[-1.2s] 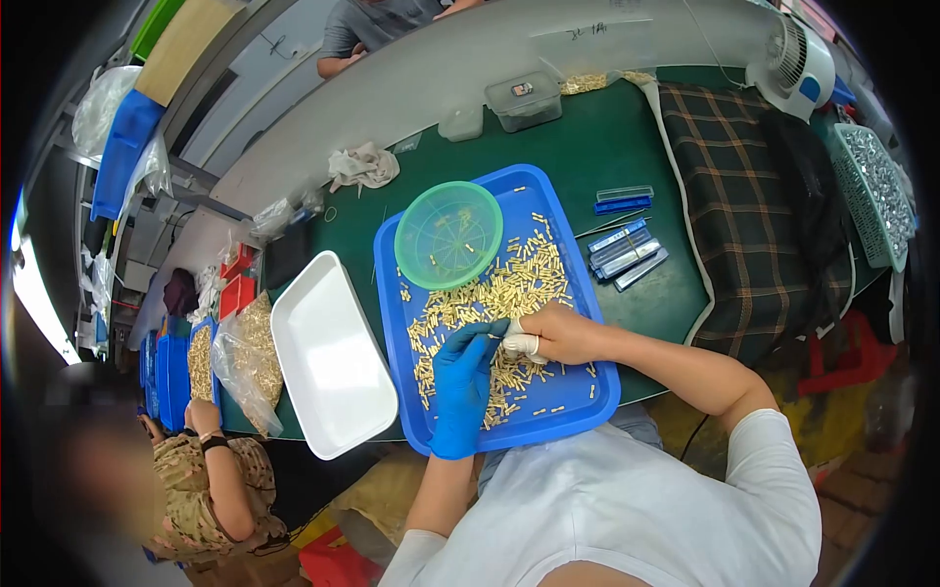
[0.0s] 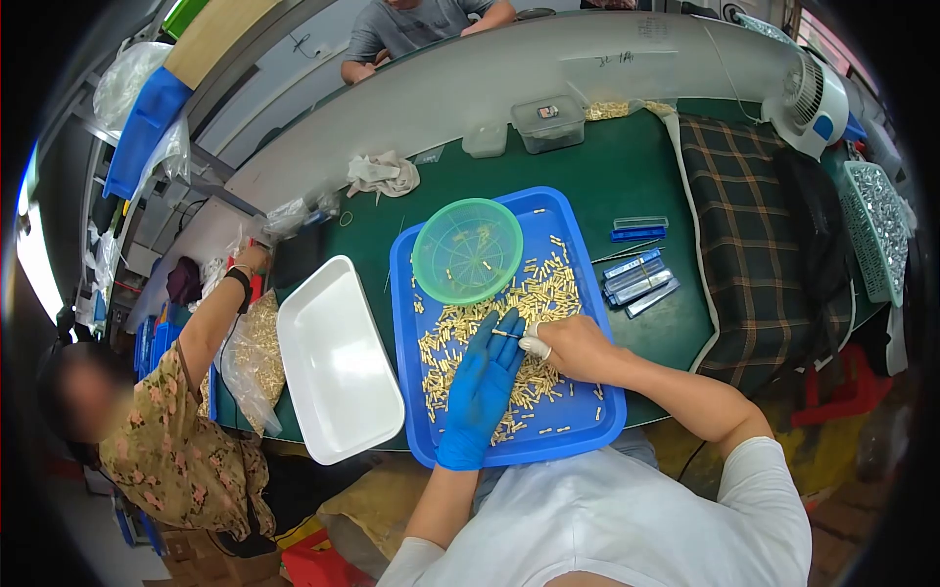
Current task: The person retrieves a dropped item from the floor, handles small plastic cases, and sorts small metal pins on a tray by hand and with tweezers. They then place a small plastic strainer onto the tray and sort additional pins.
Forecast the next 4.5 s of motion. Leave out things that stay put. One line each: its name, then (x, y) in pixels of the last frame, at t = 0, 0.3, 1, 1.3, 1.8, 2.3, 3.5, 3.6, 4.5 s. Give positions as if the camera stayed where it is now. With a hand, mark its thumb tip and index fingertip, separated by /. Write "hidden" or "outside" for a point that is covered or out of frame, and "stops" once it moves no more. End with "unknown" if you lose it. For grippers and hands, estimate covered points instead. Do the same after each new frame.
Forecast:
thin metal rod tool: (508, 335) (506, 349) (532, 341) hidden hidden hidden hidden (513, 347) (496, 368)
left hand: (480, 347)/(492, 310) (490, 352)/(493, 333) (496, 352)/(496, 342) (488, 355)/(493, 342) (473, 354)/(477, 346) (462, 348)/(468, 339) (491, 356)/(491, 346) (491, 355)/(489, 344) (418, 342)/(481, 305)
right hand: (525, 348)/(537, 343) (524, 361)/(529, 351) (525, 351)/(523, 343) (522, 339)/(515, 330) (499, 349)/(494, 338) (483, 343)/(471, 331) (518, 350)/(527, 337) (518, 355)/(524, 340) (511, 371)/(514, 369)

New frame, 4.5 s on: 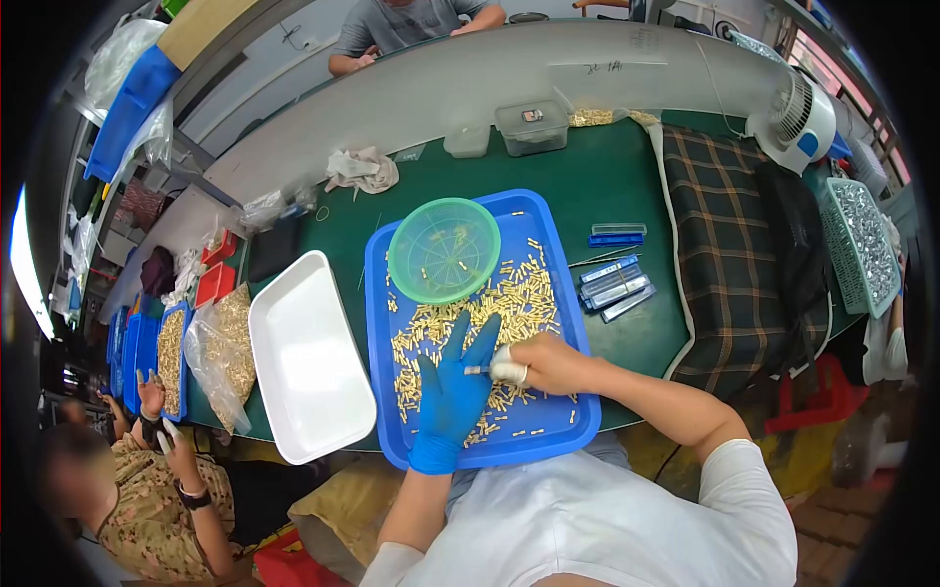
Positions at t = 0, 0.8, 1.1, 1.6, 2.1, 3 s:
thin metal rod tool: (482, 370) (499, 324) (495, 331) (498, 357) (475, 315) (462, 280)
left hand: (413, 349)/(468, 311) (419, 341)/(473, 310) (430, 342)/(478, 311) (481, 356)/(484, 330) (418, 338)/(445, 308) (380, 313)/(419, 284)
right hand: (496, 373)/(498, 371) (514, 327)/(512, 349) (512, 335)/(511, 359) (500, 366)/(507, 372) (476, 341)/(492, 331) (461, 290)/(482, 286)

